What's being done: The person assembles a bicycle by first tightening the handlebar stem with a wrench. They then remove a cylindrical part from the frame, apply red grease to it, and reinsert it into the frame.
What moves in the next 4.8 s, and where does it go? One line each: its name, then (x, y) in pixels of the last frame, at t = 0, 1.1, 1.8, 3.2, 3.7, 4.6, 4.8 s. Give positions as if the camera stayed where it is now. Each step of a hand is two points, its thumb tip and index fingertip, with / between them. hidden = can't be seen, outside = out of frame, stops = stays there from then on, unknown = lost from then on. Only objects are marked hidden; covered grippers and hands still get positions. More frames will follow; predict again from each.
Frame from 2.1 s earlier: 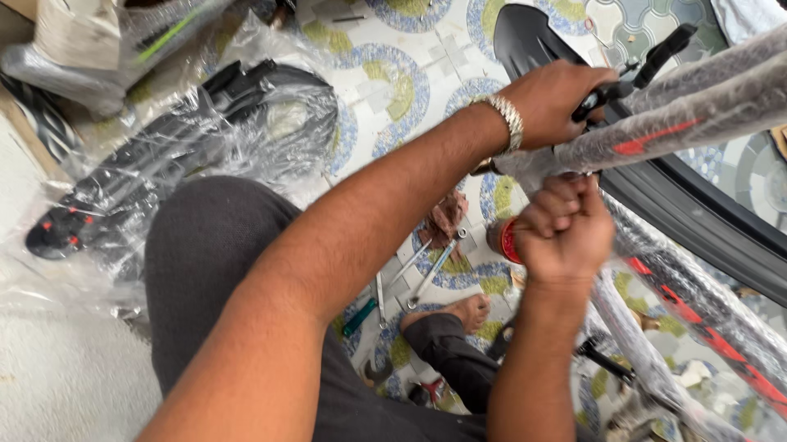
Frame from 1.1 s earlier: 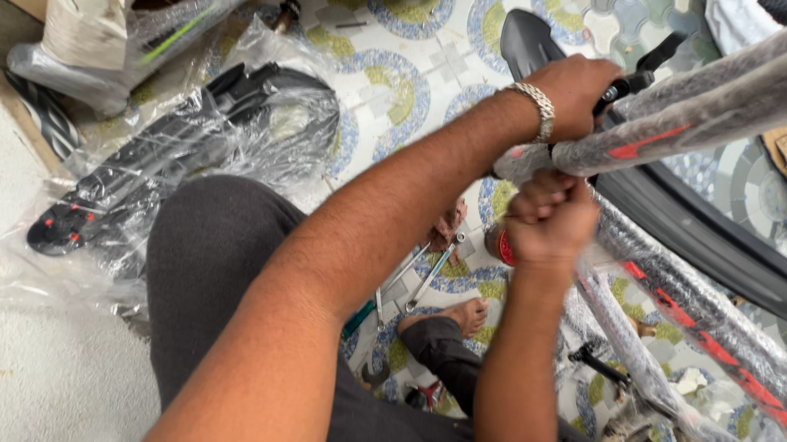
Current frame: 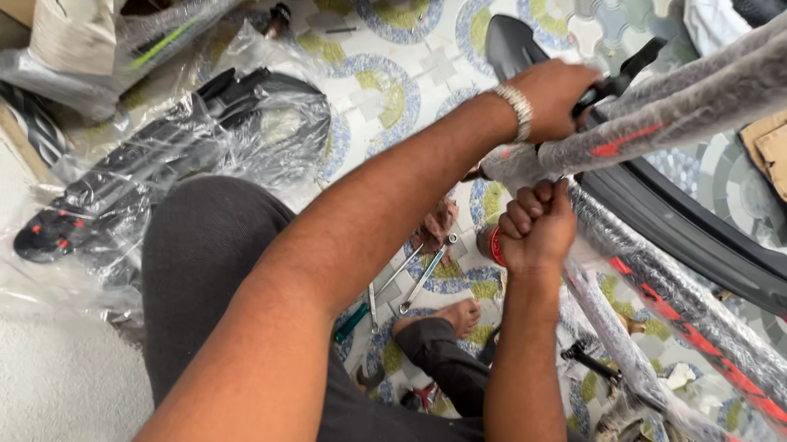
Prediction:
bubble-wrapped bicycle frame with fork and mudguard: (625, 246) (617, 247) (623, 246) (603, 237) (608, 242) (623, 246) (627, 245)
small metal wrench: (561, 182) hidden hidden hidden (510, 195) hidden hidden
left hand: (579, 116)/(598, 88) (568, 119)/(585, 98) (564, 125)/(575, 108) (559, 110)/(580, 97) (557, 111)/(576, 101) (568, 118)/(580, 96) (562, 122)/(587, 95)
right hand: (567, 178)/(547, 196) (561, 182)/(527, 197) (573, 169)/(568, 177) (547, 183)/(525, 196) (545, 175)/(514, 192) (562, 168)/(539, 188) (575, 166)/(570, 173)

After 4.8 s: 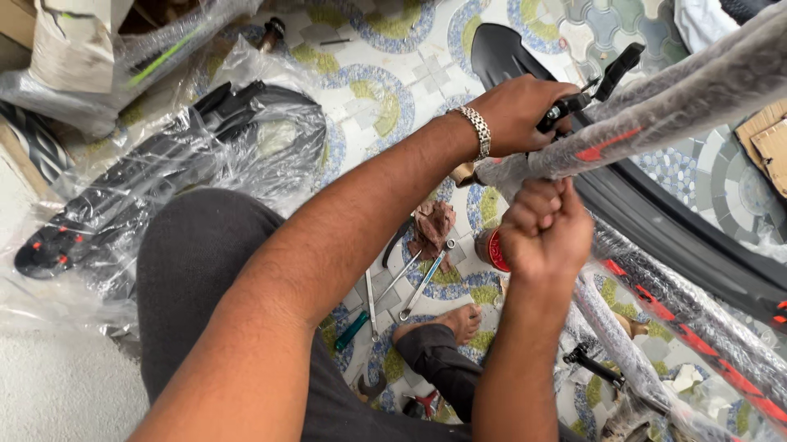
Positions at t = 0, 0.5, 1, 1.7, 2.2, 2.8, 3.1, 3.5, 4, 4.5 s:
bubble-wrapped bicycle frame with fork and mudguard: (621, 253) (616, 249) (619, 250) (599, 244) (589, 244) (599, 250) (595, 248) (611, 251) (616, 251) (614, 245)
small metal wrench: hidden (513, 201) (560, 180) hidden hidden hidden hidden hidden (515, 197) (546, 183)
left hand: (552, 134)/(575, 108) (558, 125)/(574, 104) (561, 130)/(581, 104) (548, 119)/(568, 104) (545, 126)/(562, 110) (540, 131)/(563, 107) (543, 131)/(559, 116) (554, 126)/(571, 102) (559, 130)/(570, 110) (552, 129)/(566, 105)
right hand: (567, 176)/(563, 184) (549, 182)/(520, 198) (568, 175)/(566, 182) (536, 175)/(508, 194) (539, 177)/(511, 193) (554, 183)/(547, 190) (538, 185)/(513, 197) (540, 172)/(533, 189) (546, 180)/(520, 195) (552, 186)/(535, 195)

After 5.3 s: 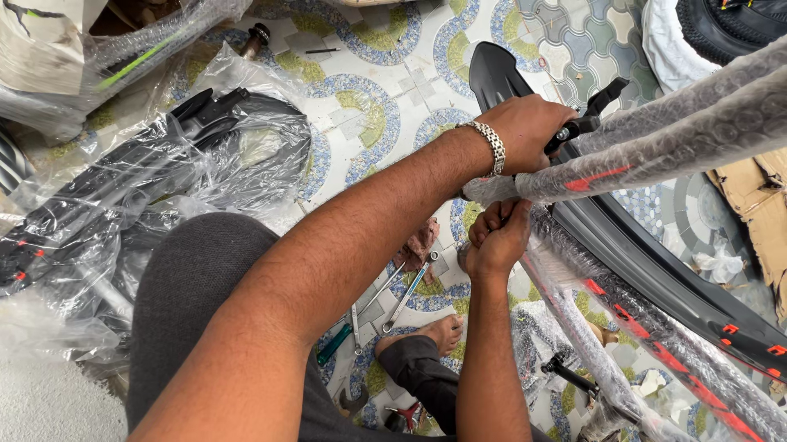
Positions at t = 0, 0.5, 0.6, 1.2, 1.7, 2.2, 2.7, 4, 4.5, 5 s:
bubble-wrapped bicycle frame with fork and mudguard: (603, 273) (605, 277) (609, 279) (612, 278) (619, 287) (605, 281) (631, 299) (620, 296) (593, 282) (583, 282)
small metal wrench: (507, 214) (515, 208) (516, 205) (513, 228) (507, 223) (513, 229) (516, 221) (522, 221) (514, 217) (497, 223)
left hand: (541, 158)/(558, 137) (545, 159)/(561, 138) (545, 160)/(560, 139) (547, 155)/(556, 137) (546, 174)/(576, 132) (546, 169)/(574, 130) (540, 184)/(578, 155) (593, 109)/(623, 89) (579, 113)/(615, 87) (568, 122)/(600, 92)
right hand: (534, 201)/(507, 213) (535, 197)/(510, 205) (533, 197)/(516, 198) (524, 225)/(518, 215) (535, 210)/(530, 204) (512, 239)/(518, 227) (521, 228)/(526, 215) (532, 221)/(530, 218) (511, 228)/(507, 226) (507, 223)/(496, 220)

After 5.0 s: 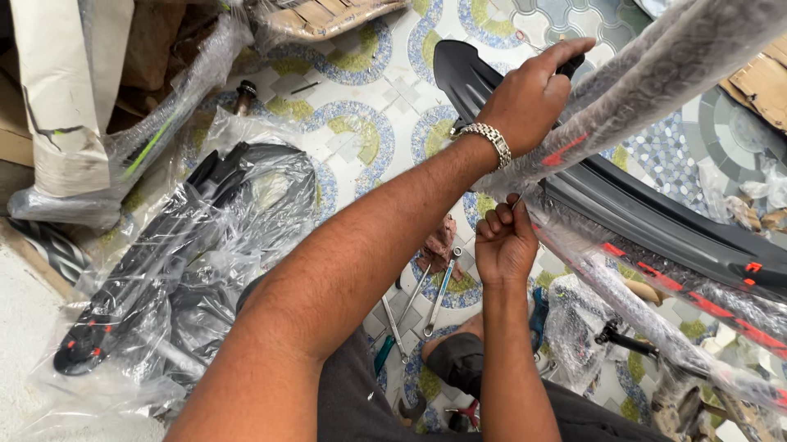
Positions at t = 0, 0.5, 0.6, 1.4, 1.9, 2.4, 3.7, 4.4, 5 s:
bubble-wrapped bicycle frame with fork and mudguard: (617, 243) (621, 243) (620, 245) (633, 251) (638, 251) (645, 256) (625, 245) (638, 242) (648, 238)
small metal wrench: (515, 203) (513, 199) (515, 197) (525, 200) (505, 201) (504, 209) (507, 209) (519, 197) (529, 186)
left hand: (557, 84)/(584, 44) (555, 82)/(584, 43) (555, 82)/(585, 42) (570, 79)/(605, 35) (565, 77)/(598, 35) (577, 77)/(617, 30) (563, 75)/(595, 34) (555, 73)/(584, 36) (557, 65)/(590, 30)
right hand: (525, 200)/(513, 200) (525, 196)/(512, 197) (525, 195)/(512, 196) (527, 208)/(512, 213) (525, 185)/(516, 185) (513, 208)/(499, 207) (521, 201)/(505, 208) (530, 195)/(518, 199) (530, 200)/(510, 204)

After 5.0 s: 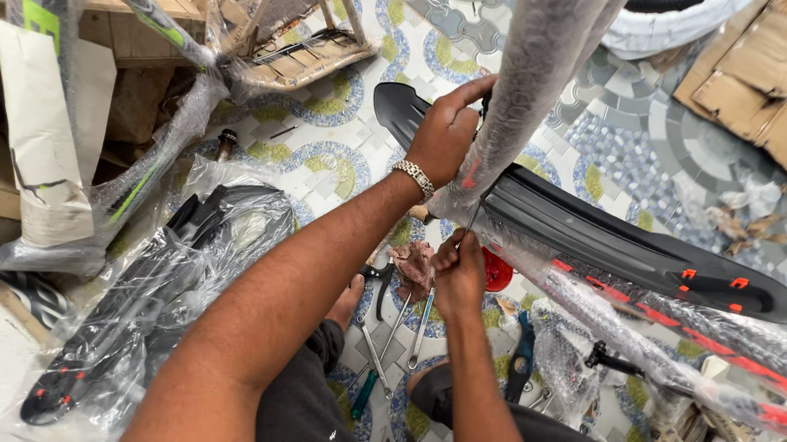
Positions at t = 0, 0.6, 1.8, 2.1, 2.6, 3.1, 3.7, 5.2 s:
bubble-wrapped bicycle frame with fork and mudguard: (575, 264) (579, 265) (578, 267) (578, 266) (594, 278) (601, 288) (626, 305) (677, 335)
small metal wrench: (472, 219) (462, 222) (474, 222) (472, 219) (464, 217) (453, 213) hidden hidden
left hand: (470, 111)/(496, 78) (474, 111)/(498, 80) (471, 119)/(494, 91) (473, 113)/(495, 82) (470, 112)/(496, 91) (460, 117)/(467, 119) (440, 154)/(450, 143) (468, 104)/(438, 90)
right hand: (474, 232)/(457, 237) (470, 224)/(454, 232) (483, 224)/(474, 227) (480, 222)/(470, 225) (464, 229)/(442, 249) (458, 211)/(445, 218) outside (743, 426)/(747, 437)

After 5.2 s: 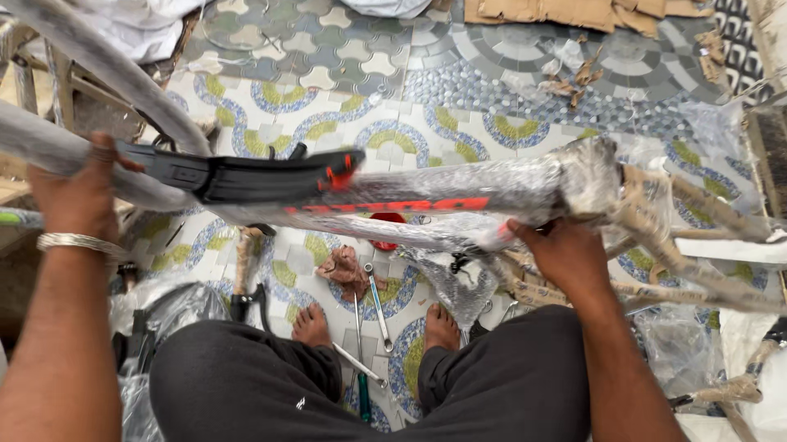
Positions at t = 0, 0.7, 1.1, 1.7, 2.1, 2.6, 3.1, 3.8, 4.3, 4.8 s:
bubble-wrapped bicycle frame with fork and mudguard: (412, 196) (439, 229) (530, 198) stops
strip of clear plastic wrap: (588, 178) (588, 178) (588, 178) (578, 190) (646, 269) (574, 172) (599, 242) (590, 201) (628, 139) (486, 235)
left hand: (114, 142)/(95, 144) (376, 294)/(383, 268) (490, 304)/(502, 268) (603, 136)/(612, 133) (592, 339)/(612, 333) (623, 129)/(604, 136) (561, 303)/(568, 313) (586, 217)/(592, 222) (661, 96)/(671, 82) (418, 380)/(430, 378)
right hand: (513, 229)/(537, 232) (599, 256)/(609, 218) (596, 264)/(601, 261) (536, 172)/(540, 163) (591, 270)/(556, 263) (570, 159)/(554, 165) (545, 243)/(555, 229) (587, 162)/(592, 146) (594, 148)/(603, 132) (503, 325)/(495, 282)

